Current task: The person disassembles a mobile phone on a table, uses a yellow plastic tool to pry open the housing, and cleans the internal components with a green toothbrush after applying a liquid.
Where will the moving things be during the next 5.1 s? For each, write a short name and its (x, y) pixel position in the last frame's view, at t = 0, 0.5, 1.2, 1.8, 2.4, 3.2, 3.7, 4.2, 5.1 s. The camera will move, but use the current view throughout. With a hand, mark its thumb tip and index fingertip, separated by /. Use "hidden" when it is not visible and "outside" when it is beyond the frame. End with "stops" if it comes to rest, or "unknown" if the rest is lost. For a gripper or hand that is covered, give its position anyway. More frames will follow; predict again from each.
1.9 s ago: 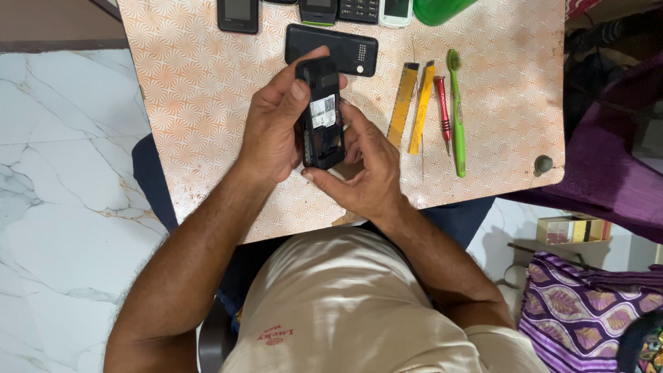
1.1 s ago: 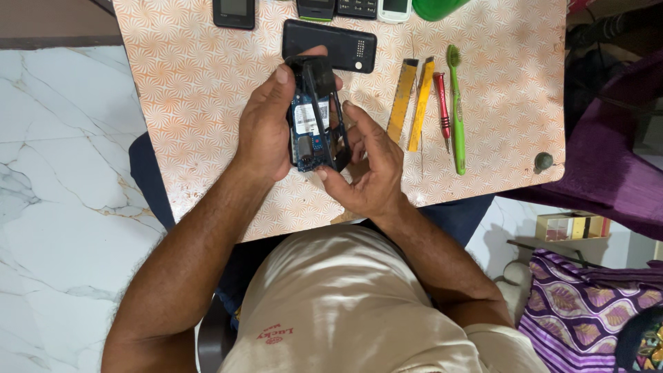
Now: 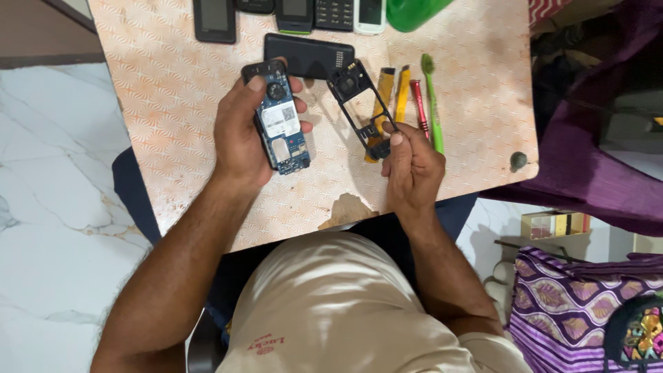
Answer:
phone body with blue circuit board: (278, 118) (282, 122) (289, 129) (296, 141) (290, 148) (283, 138) (279, 135) (281, 136) (294, 138)
black phone housing frame: (364, 109) (367, 121) (366, 121) (371, 110) (277, 116) (234, 98) (255, 111) stops
left hand: (253, 80)/(281, 67) (255, 81)/(287, 72) (287, 99)/(303, 102) (303, 112)/(284, 79) (280, 109)/(294, 91) (236, 79)/(237, 51) (265, 104)/(273, 86) (263, 101)/(268, 89) (261, 103)/(265, 97)
right hand: (397, 138)/(386, 129) (404, 128)/(385, 125) (405, 127)/(387, 125) (381, 131)/(377, 118) (322, 154)/(325, 145) (274, 199)/(294, 114) (285, 189)/(291, 104) (284, 191)/(294, 99) (311, 187)/(309, 132)

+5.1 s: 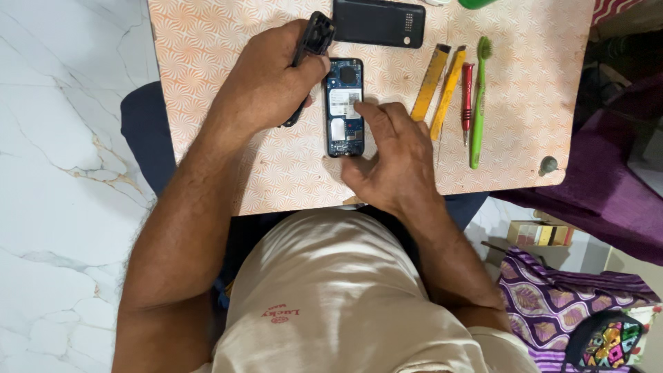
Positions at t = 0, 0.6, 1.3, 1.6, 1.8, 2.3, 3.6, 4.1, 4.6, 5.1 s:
phone body with blue circuit board: (344, 107) (344, 108) (345, 106) (345, 106) (345, 106) (349, 105) (356, 77) stops
black phone housing frame: (308, 68) (303, 68) (303, 71) (304, 70) (304, 70) (298, 72) (349, 94) (368, 132) (363, 132) (363, 130)
slim yellow utility knife: (448, 93) (448, 93) (448, 93) (448, 93) (448, 93) (448, 93) (448, 93) (468, 80) (473, 157) (440, 160)
left hand: (320, 61)/(321, 56) (309, 54)/(310, 59) (293, 62)/(289, 33) (295, 60)/(291, 31) (298, 58)/(292, 31) (303, 62)/(283, 29) (359, 88)/(375, 63) (383, 125)/(393, 120) (380, 128)/(386, 128) (377, 126)/(381, 127)
right hand: (348, 162)/(362, 104) (323, 160)/(359, 102) (350, 148)/(356, 108) (351, 146)/(357, 107) (351, 144)/(360, 104) (332, 145)/(367, 86) (442, 111)/(464, 94) (457, 99)/(458, 80) (481, 158)/(488, 144) (432, 149)/(445, 144)

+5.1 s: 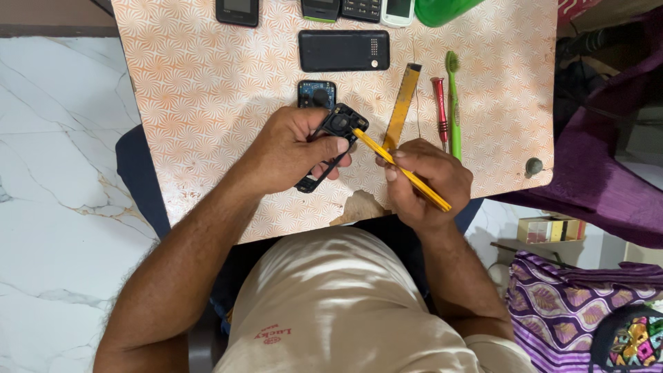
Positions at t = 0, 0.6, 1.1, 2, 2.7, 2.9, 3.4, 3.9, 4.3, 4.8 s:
slim yellow utility knife: (402, 170) (393, 165) (393, 162) (395, 158) (398, 167) (387, 158) (397, 154) (397, 148) stops
left hand: (343, 143)/(348, 143) (343, 141)/(348, 141) (341, 140)/(343, 143) (340, 140)/(342, 145) (338, 138)/(338, 143) (337, 138)/(338, 141) (339, 139)/(338, 146) stops
right hand: (389, 161)/(399, 155) (382, 157)/(392, 152) (380, 157)/(388, 151) (380, 151)/(387, 145) (387, 161)/(396, 154) (374, 155)/(383, 148) (382, 149)/(391, 143) (384, 146)/(390, 137) stops

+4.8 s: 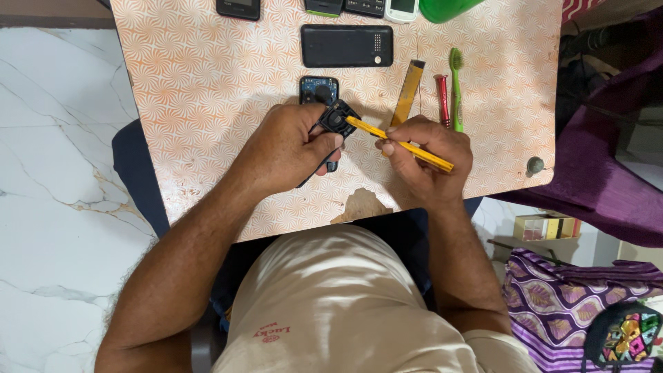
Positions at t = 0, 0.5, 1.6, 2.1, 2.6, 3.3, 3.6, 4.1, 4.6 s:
black phone housing frame: (325, 142) (325, 142) (313, 126) (323, 142) (325, 145) (324, 144) (322, 146) (321, 144) (326, 154)
slim yellow utility knife: (400, 143) (396, 143) (364, 150) stops
green toothbrush: (457, 109) (457, 109) (457, 109) (455, 103) (424, 131) (388, 132) (375, 142) (392, 136) (439, 125)
left hand: (339, 138)/(338, 145) (338, 138)/(338, 144) (311, 111)/(332, 110) (330, 135)/(350, 124) (335, 136)/(349, 137) (329, 135)/(341, 146) (328, 136)/(340, 145) (326, 136)/(340, 144) (328, 148)/(342, 157)
right hand: (385, 141)/(394, 133) (383, 144)/(392, 135) (431, 123)/(427, 117) (447, 115)/(462, 112) (417, 136)/(425, 121) (389, 136)/(385, 126) (373, 151)/(373, 134) (391, 145)/(392, 127) (435, 133)/(443, 112)

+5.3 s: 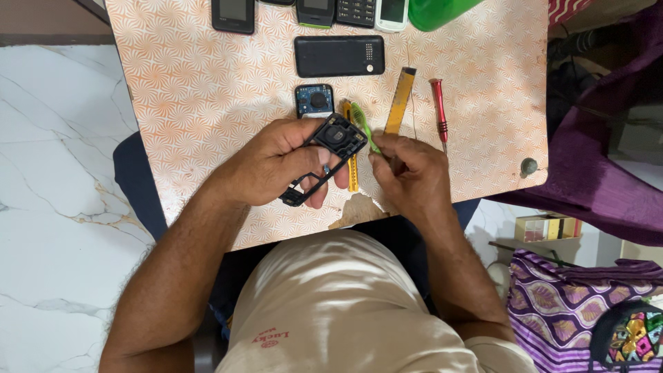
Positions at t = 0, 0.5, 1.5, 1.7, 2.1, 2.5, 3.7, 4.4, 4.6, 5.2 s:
black phone housing frame: (322, 160) (331, 141) (331, 137) (330, 138) (330, 138) (330, 127) (301, 138) stops
green toothbrush: (377, 151) (382, 122) stops
left hand: (324, 155)/(339, 163) (342, 168)/(340, 111) (344, 161)/(339, 104) (345, 161)/(338, 105) (344, 160)/(337, 103) (342, 154)/(336, 103) (283, 122)/(344, 123) stops
right hand: (373, 157)/(377, 134) (366, 166)/(381, 119) (371, 142)/(369, 112) (370, 141)/(369, 110) (368, 140)/(367, 109) (399, 126)/(403, 111) (357, 150)/(359, 126) (357, 148)/(355, 125) (353, 146)/(358, 123) (359, 146)/(360, 119)

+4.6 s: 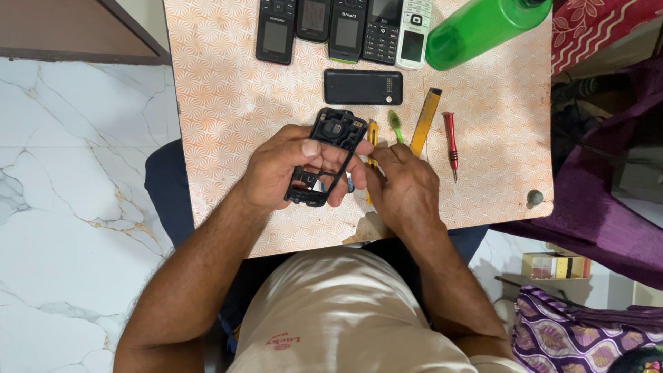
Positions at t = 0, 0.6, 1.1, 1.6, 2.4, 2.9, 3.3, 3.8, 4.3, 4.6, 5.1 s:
black phone housing frame: (326, 156) (326, 156) (324, 157) (261, 118) (322, 147) (327, 159) stops
slim yellow utility knife: (371, 162) (379, 171) (384, 170) (403, 171) (432, 188) (419, 186) (420, 180) (418, 176) (415, 176) (413, 175) (409, 175)
left hand: (315, 144)/(363, 148) (314, 144)/(364, 148) (307, 140)/(364, 149) (234, 108)/(290, 110) (337, 143)/(344, 135) (326, 138)/(352, 141) (330, 142)/(356, 144) (330, 142)/(354, 145) stops
right hand: (368, 170)/(373, 149) (373, 170)/(375, 146) (382, 170)/(383, 148) (404, 173)/(416, 133) (412, 191)/(409, 167) (388, 174)/(399, 163) (391, 170)/(401, 163) (390, 167)/(399, 161) (387, 169)/(396, 161) (382, 170)/(393, 164) (380, 169)/(388, 161)

